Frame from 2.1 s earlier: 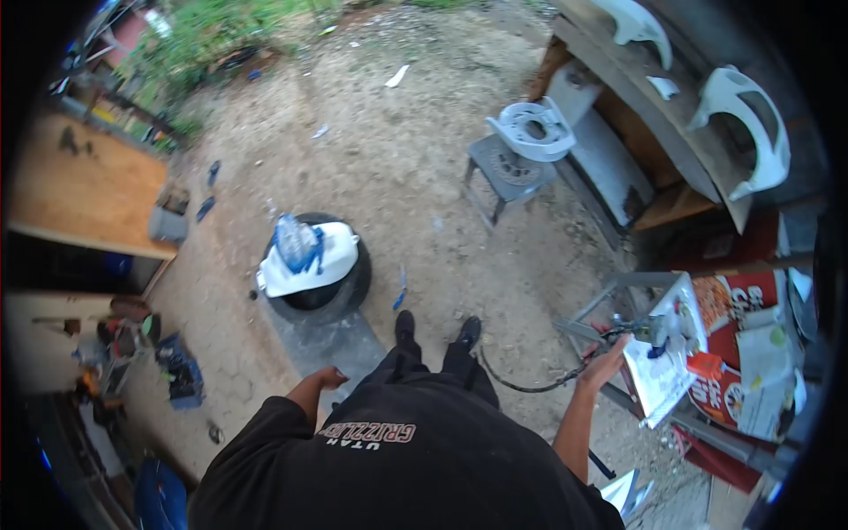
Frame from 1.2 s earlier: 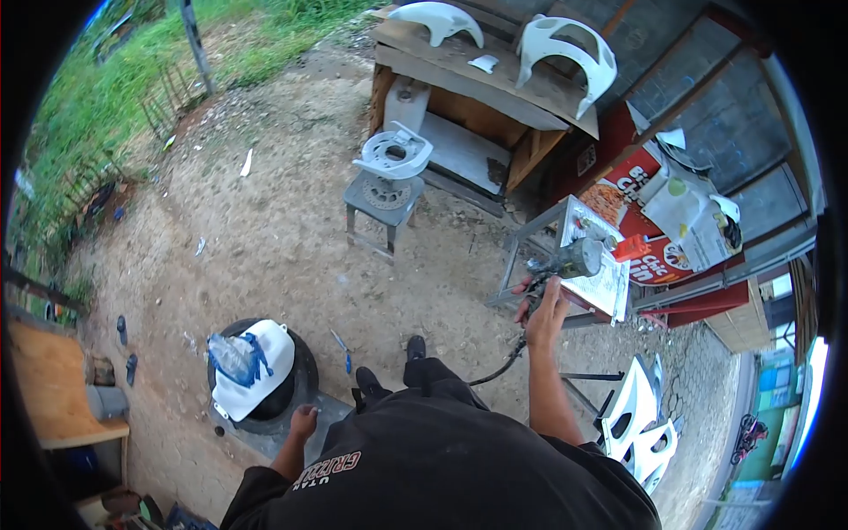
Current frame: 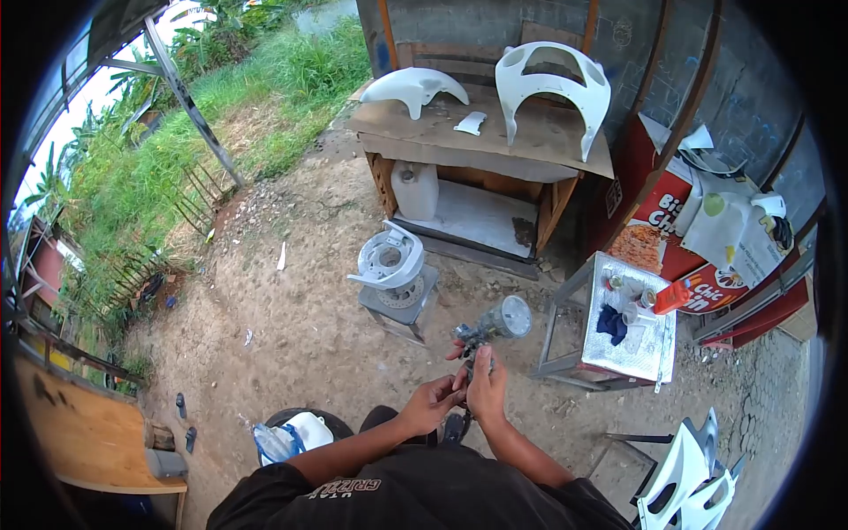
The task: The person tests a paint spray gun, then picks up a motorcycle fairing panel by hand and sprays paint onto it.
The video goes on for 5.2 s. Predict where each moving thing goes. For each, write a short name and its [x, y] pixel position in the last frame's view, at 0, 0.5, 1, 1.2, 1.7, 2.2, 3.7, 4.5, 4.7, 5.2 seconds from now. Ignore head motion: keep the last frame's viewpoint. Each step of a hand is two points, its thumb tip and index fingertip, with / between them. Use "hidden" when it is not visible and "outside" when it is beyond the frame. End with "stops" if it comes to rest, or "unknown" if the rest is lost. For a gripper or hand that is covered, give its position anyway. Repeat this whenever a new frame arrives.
paint spray gun with cup: [489, 327] [503, 330] [452, 319] [445, 305] [427, 300] [352, 304] [335, 260] [343, 287] [351, 303] [338, 300]
left hand: [462, 395]/[467, 389] [396, 367]/[397, 366] [303, 349]/[302, 352] [316, 328]/[317, 332] [296, 349]/[295, 352] [299, 260]/[302, 263] [287, 294]/[287, 297] [286, 284]/[287, 288] [286, 281]/[286, 284] [297, 282]/[300, 284]
right hand: [485, 345]/[460, 345] [498, 339]/[487, 345] [446, 329]/[441, 338] [440, 313]/[436, 323] [424, 308]/[419, 314] [350, 315]/[347, 322] [331, 272]/[329, 291] [340, 298]/[333, 310] [348, 313]/[341, 322] [338, 314]/[330, 325]

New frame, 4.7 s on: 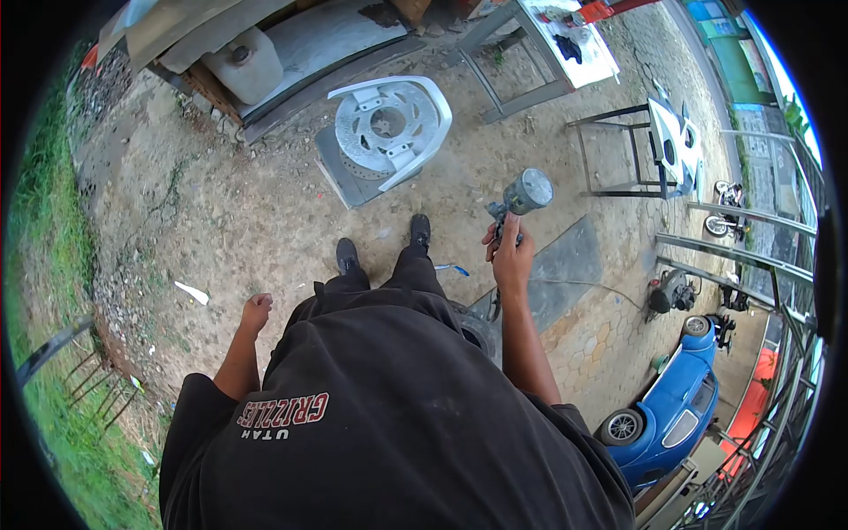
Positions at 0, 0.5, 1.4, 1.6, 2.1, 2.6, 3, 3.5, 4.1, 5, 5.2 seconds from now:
paint spray gun with cup: [519, 200] [497, 214] [530, 183] [524, 174] [526, 106] [475, 112] [498, 68] [511, 149] [466, 128] [442, 67] [453, 62]
left hand: [269, 296]/[270, 296] [287, 277]/[286, 275] [314, 273]/[310, 271] [327, 274]/[323, 274] [328, 300]/[327, 300] [327, 294]/[327, 292] [319, 300]/[319, 303] [315, 293]/[314, 295] [323, 288]/[321, 289] [321, 316]/[321, 316] [324, 326]/[326, 328]
right hand: [514, 212]/[491, 229] [502, 226]/[491, 245] [538, 195]/[530, 213] [536, 190]/[531, 210] [541, 129]/[545, 149] [499, 133]/[511, 158] [508, 89]/[514, 116] [521, 167]/[519, 192] [482, 147]/[488, 170] [445, 89]/[445, 118] [452, 84]/[450, 108]

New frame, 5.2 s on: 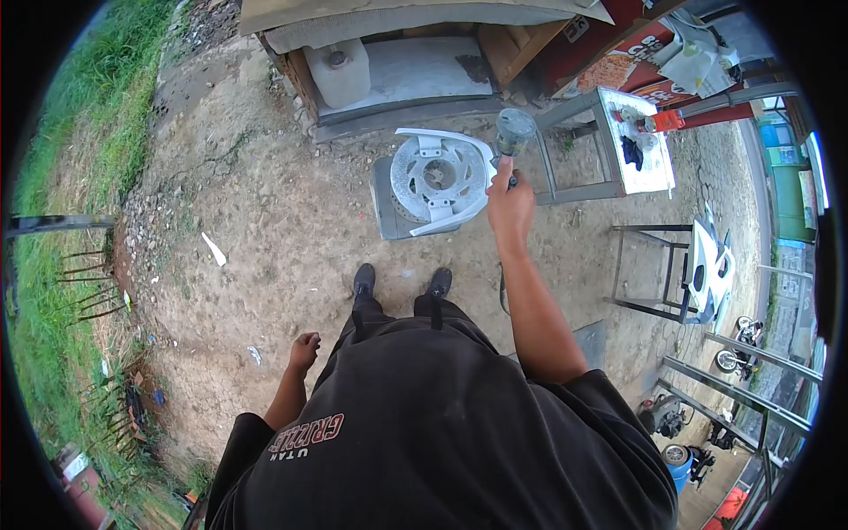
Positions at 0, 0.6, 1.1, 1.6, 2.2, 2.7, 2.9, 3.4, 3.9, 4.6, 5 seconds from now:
paint spray gun with cup: [511, 139] [430, 122] [536, 148] [549, 199] [569, 204] [521, 249] [549, 240] [545, 250] [521, 263] [520, 250] [556, 190]
white U-shaped motorcycle grab rail: [486, 176] [486, 176] [486, 176] [486, 176] [493, 191] [488, 195] [484, 198] [462, 203] stops
left hand: [318, 333]/[318, 335] [318, 327]/[320, 327] [338, 263]/[338, 259] [391, 207]/[389, 201] [385, 191]/[393, 192] [385, 177]/[389, 184] [388, 165]/[389, 174] [398, 151]/[388, 157] [408, 166]/[389, 155] [412, 144]/[399, 148] [355, 207]/[348, 191]
right hand: [503, 159]/[497, 181] [433, 140]/[435, 177] [531, 167]/[517, 196] [553, 224]/[541, 245] [567, 224]/[553, 243] [526, 269]/[512, 288] [548, 260]/[528, 275] [543, 270]/[525, 284] [523, 284]/[506, 297] [526, 275]/[511, 291] [559, 208]/[545, 230]

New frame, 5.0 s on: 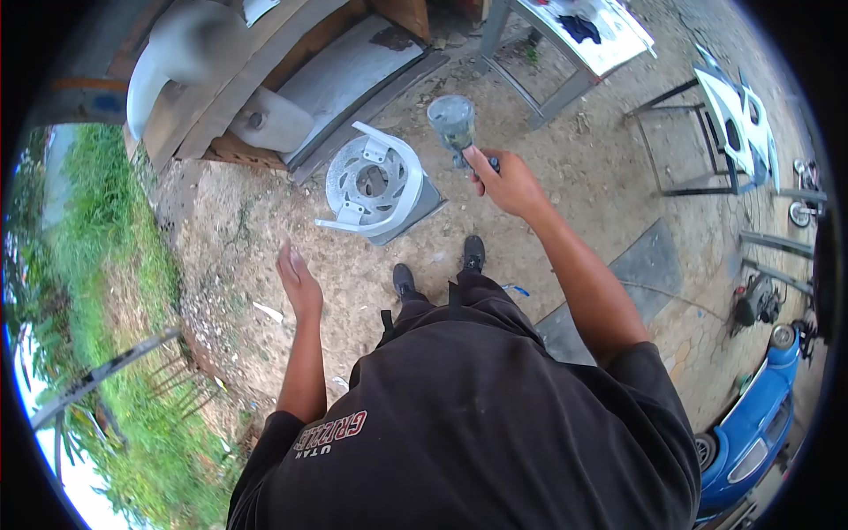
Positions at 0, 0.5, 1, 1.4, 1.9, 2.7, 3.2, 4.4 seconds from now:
paint spray gun with cup: [454, 131] [370, 75] [436, 89] [479, 133] [435, 98] [418, 89] [472, 128] [394, 89]
left hand: [296, 255]/[289, 242] [378, 382]/[387, 387] [374, 374]/[382, 374] [353, 354]/[356, 358] [369, 365]/[371, 370] [373, 376]/[378, 380] [367, 362]/[371, 367] [400, 383]/[396, 382]
right hand: [464, 151]/[474, 178] [386, 84]/[413, 100] [441, 96]/[448, 126] [486, 137]/[485, 167] [443, 104]/[446, 134] [422, 94]/[428, 123] [478, 133]/[478, 163] [414, 95]/[436, 108]

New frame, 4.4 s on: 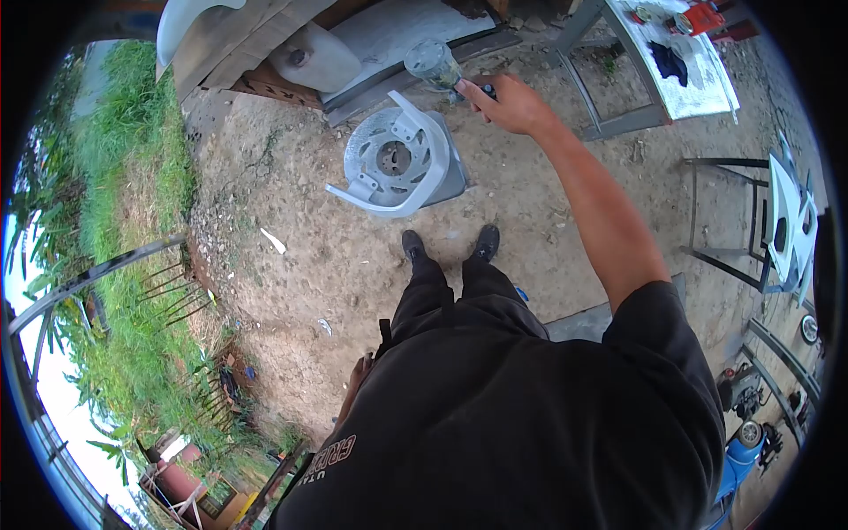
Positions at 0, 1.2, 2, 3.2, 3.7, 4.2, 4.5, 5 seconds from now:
paint spray gun with cup: [439, 72] [404, 60] [464, 130] [467, 191] [538, 145] [521, 229] [503, 241] [522, 240]
left hand: [373, 354]/[371, 351] [379, 355]/[386, 357] [359, 338]/[367, 339] [355, 333]/[360, 333] [351, 334]/[357, 335] [340, 329]/[345, 327] [336, 321]/[340, 319] [314, 293]/[316, 291]
right hand: [459, 86]/[482, 104] [421, 75]/[451, 84] [478, 152]/[505, 173] [480, 213]/[493, 239] [536, 168]/[528, 196] [512, 244]/[500, 259] [502, 256]/[493, 266] [507, 251]/[490, 259]

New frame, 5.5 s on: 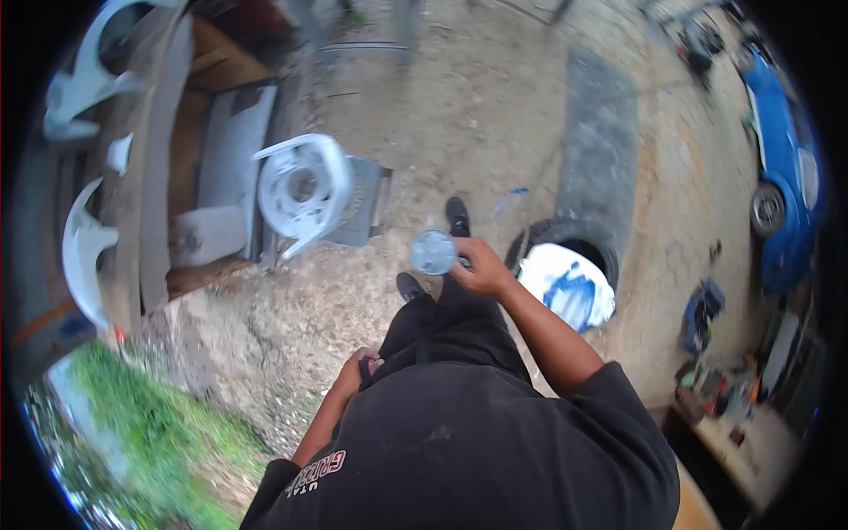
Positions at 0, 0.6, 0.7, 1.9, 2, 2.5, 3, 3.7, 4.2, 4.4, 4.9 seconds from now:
paint spray gun with cup: [437, 253] [466, 239] [470, 221] [399, 137] [401, 153] [397, 164] [382, 190] [425, 190] [382, 226] [399, 201] [410, 144]
left hand: [379, 359]/[377, 359] [445, 351]/[450, 329] [464, 359]/[471, 341] [409, 282]/[408, 271] [410, 281]/[405, 270] [406, 284]/[399, 276] [404, 292]/[399, 279] unknown
right hand: [444, 264]/[438, 256] [471, 244]/[463, 231] [473, 231]/[462, 217] [421, 155]/[403, 174] [424, 167]/[414, 184] [421, 171]/[409, 187] [407, 198]/[403, 212] [440, 192]/[430, 201] [404, 228]/[404, 238] [418, 205]/[412, 216] [422, 157]/[402, 169]

